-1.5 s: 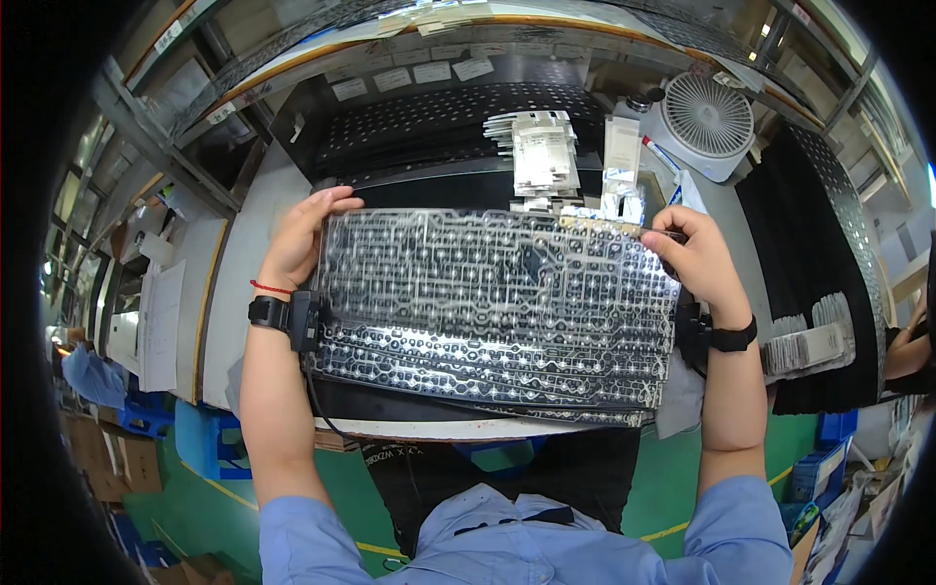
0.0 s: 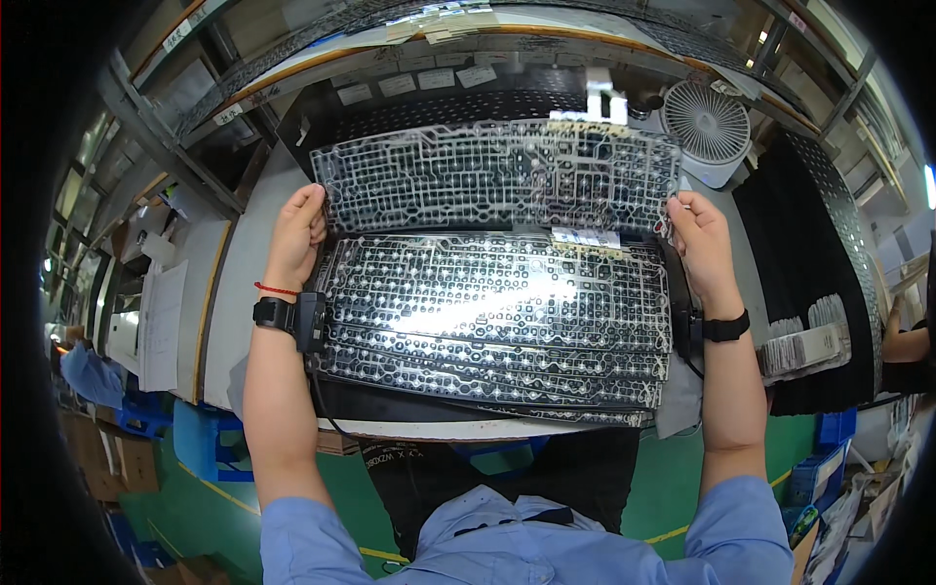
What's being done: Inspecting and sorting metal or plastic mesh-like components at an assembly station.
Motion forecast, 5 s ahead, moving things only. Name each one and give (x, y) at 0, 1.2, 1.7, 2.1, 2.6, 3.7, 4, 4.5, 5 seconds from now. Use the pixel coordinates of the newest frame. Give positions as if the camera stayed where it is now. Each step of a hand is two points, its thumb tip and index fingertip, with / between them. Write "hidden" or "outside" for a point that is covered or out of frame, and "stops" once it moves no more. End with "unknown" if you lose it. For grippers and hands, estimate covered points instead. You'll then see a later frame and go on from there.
keyboard membrane circuit sheet: (494, 178) (456, 120) (456, 120) (456, 120) (456, 120) (456, 120) (456, 120) hidden hidden
keyboard membrane circuit sheet: (494, 287) (494, 287) (496, 279) (498, 268) (500, 232) (504, 211) (503, 208) (455, 120) (455, 120)
left hand: (314, 189)/(328, 192) (305, 188)/(316, 179) (325, 192)/(339, 187) (344, 208)/(351, 192) (341, 197)/(353, 196) (311, 183)/(326, 182) (333, 196)/(343, 188) (306, 189)/(312, 177) (318, 192)/(330, 184)
right hand: (673, 202)/(663, 208) (650, 229)/(651, 202) (640, 247)/(637, 241) (639, 254)/(635, 243) (653, 222)/(652, 223) (689, 198)/(681, 198) (668, 211)/(675, 174) (664, 212)/(666, 185) (641, 249)/(635, 245)

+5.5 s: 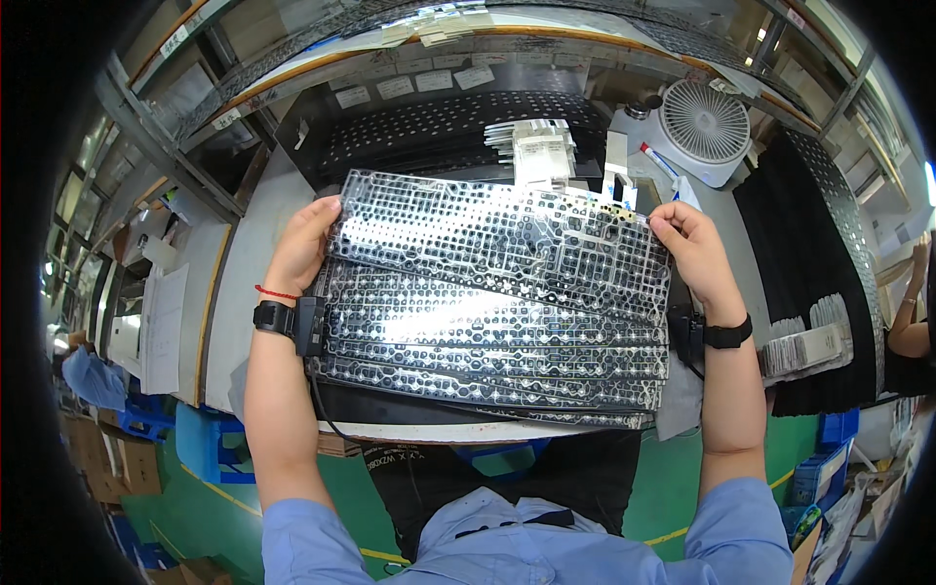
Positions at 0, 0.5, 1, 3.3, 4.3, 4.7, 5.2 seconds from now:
keyboard membrane circuit sheet: (500, 241) (495, 200) (496, 209) (505, 200) (498, 208) (455, 121) (455, 121)
keyboard membrane circuit sheet: (491, 313) (491, 313) (491, 313) (491, 313) (491, 313) (491, 313) (493, 279)
left hand: (334, 202)/(349, 201) (321, 195)/(332, 195) (298, 187)/(314, 184) (320, 190)/(327, 202) (327, 198)/(332, 198) (301, 187)/(313, 179) (312, 191)/(329, 184)
right hand: (652, 222)/(650, 225) (661, 209)/(651, 203) (663, 210)/(653, 201) (667, 200)/(655, 200) (670, 208)/(676, 177) (648, 231)/(647, 206) (640, 240)/(635, 235)

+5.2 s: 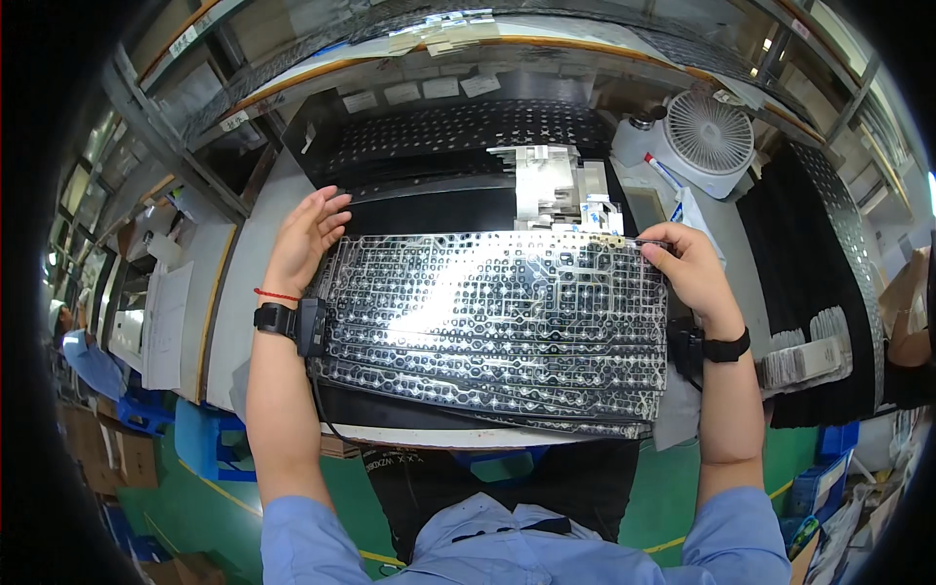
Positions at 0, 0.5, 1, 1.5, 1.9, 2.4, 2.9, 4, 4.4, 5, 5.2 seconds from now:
keyboard membrane circuit sheet: (496, 287) (510, 287) (520, 269) (511, 242) (505, 209) (499, 210) (503, 209) (502, 215) (498, 210) (460, 126) (460, 126)
left hand: (319, 195)/(336, 188) (438, 196)/(416, 147) (361, 170)/(370, 166) (340, 204)/(353, 208) (331, 197)/(344, 199) (334, 197)/(347, 199) (334, 198)/(345, 200) (335, 198)/(347, 187) (331, 196)/(340, 194) (317, 192)/(332, 186) (326, 194)/(344, 190)
right hand: (642, 251)/(637, 246) (634, 254)/(633, 239) (645, 233)/(642, 231) (662, 216)/(655, 211) (667, 212)/(657, 223) (669, 212)/(659, 222) (670, 212)/(659, 220) (670, 217)/(675, 187) (670, 218)/(674, 189) (630, 273)/(628, 258) (641, 247)/(638, 246)

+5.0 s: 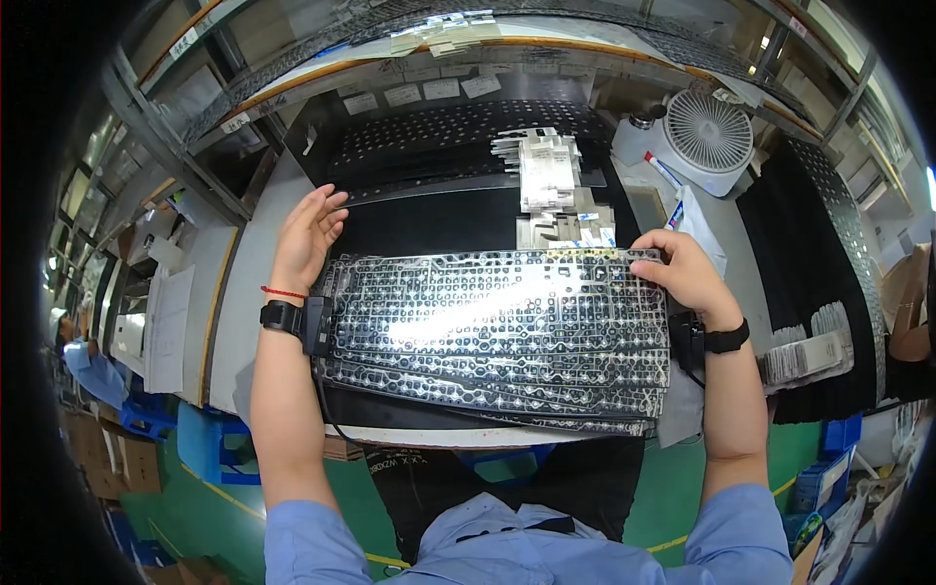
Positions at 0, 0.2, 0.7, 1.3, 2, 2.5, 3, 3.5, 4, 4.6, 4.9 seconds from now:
keyboard membrane circuit sheet: (500, 303) (501, 295) (508, 260) (513, 222) (509, 195) (510, 188) (511, 196) (506, 211) (499, 214) (499, 220) (493, 222)
left hand: (318, 194)/(332, 188) (327, 196)/(345, 192) (339, 199)/(362, 201) (343, 205)/(348, 212) (333, 198)/(341, 204) (326, 197)/(332, 203) (302, 177)/(306, 168) (453, 288)/(478, 220) (445, 305)/(465, 264) (469, 425)/(487, 420) (509, 512)/(528, 506)
right hand: (632, 271)/(629, 257) (643, 245)/(639, 244) (668, 217)/(663, 214) (679, 210)/(673, 206) (672, 209)/(665, 221) (681, 206)/(673, 217) (678, 210)/(669, 198) (678, 213)/(668, 204) (680, 207)/(666, 201) (672, 211)/(660, 206) (668, 211)/(656, 205)

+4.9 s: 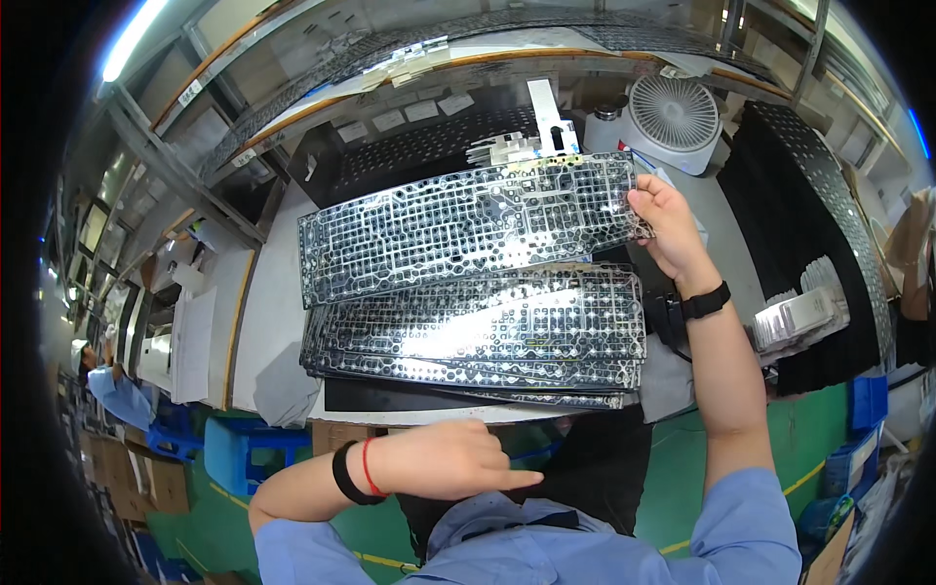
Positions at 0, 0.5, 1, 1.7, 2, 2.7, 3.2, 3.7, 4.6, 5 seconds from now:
keyboard membrane circuit sheet: (474, 222) (480, 206) (486, 193) (480, 202) (432, 145) stops
keyboard membrane circuit sheet: (480, 317) (480, 317) (480, 317) (480, 317) (480, 317) (491, 294) (494, 253) (482, 218) (482, 216) (478, 201)
left hand: (493, 482)/(511, 477) (315, 209)/(326, 209) (317, 202)/(333, 213) (340, 213)/(347, 214) (315, 207)/(325, 201) (332, 213)/(349, 211) (350, 223)/(362, 221) (341, 218)/(349, 219) (336, 213)/(346, 206) (334, 215)/(342, 210)
right hand: (631, 191)/(619, 188) (637, 183)/(624, 183) (652, 180)/(640, 194) (638, 196)/(637, 181) (619, 223)/(621, 204) (614, 247)/(609, 226) (627, 213)/(630, 210) (633, 193)/(629, 200) (633, 199)/(637, 168) (635, 197)/(638, 168)

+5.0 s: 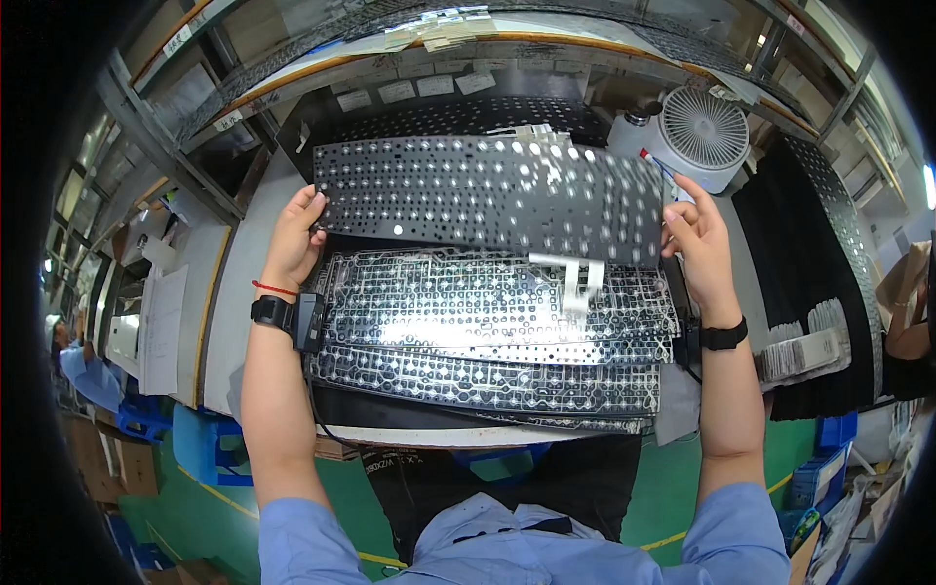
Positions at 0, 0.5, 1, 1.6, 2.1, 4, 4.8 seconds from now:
keyboard membrane circuit sheet: (491, 195) (453, 126) (453, 126) (453, 126) (453, 126) hidden hidden
keyboard membrane circuit sheet: (497, 300) (496, 293) (505, 234) (496, 210) (502, 206) (452, 129) (452, 129)
keyboard membrane circuit sheet: hidden hidden (493, 314) (493, 314) (493, 314) (496, 296) (503, 253)
left hand: (321, 195)/(330, 190) (309, 191)/(324, 184) (337, 203)/(353, 203) (323, 196)/(335, 200) (313, 197)/(324, 202) (325, 197)/(349, 194) (325, 194)/(352, 195)
right hand: (666, 213)/(670, 182) (637, 256)/(630, 244) (664, 214)/(659, 216) (667, 210)/(658, 220) (681, 204)/(669, 213) (641, 246)/(635, 238) (655, 221)/(653, 224)

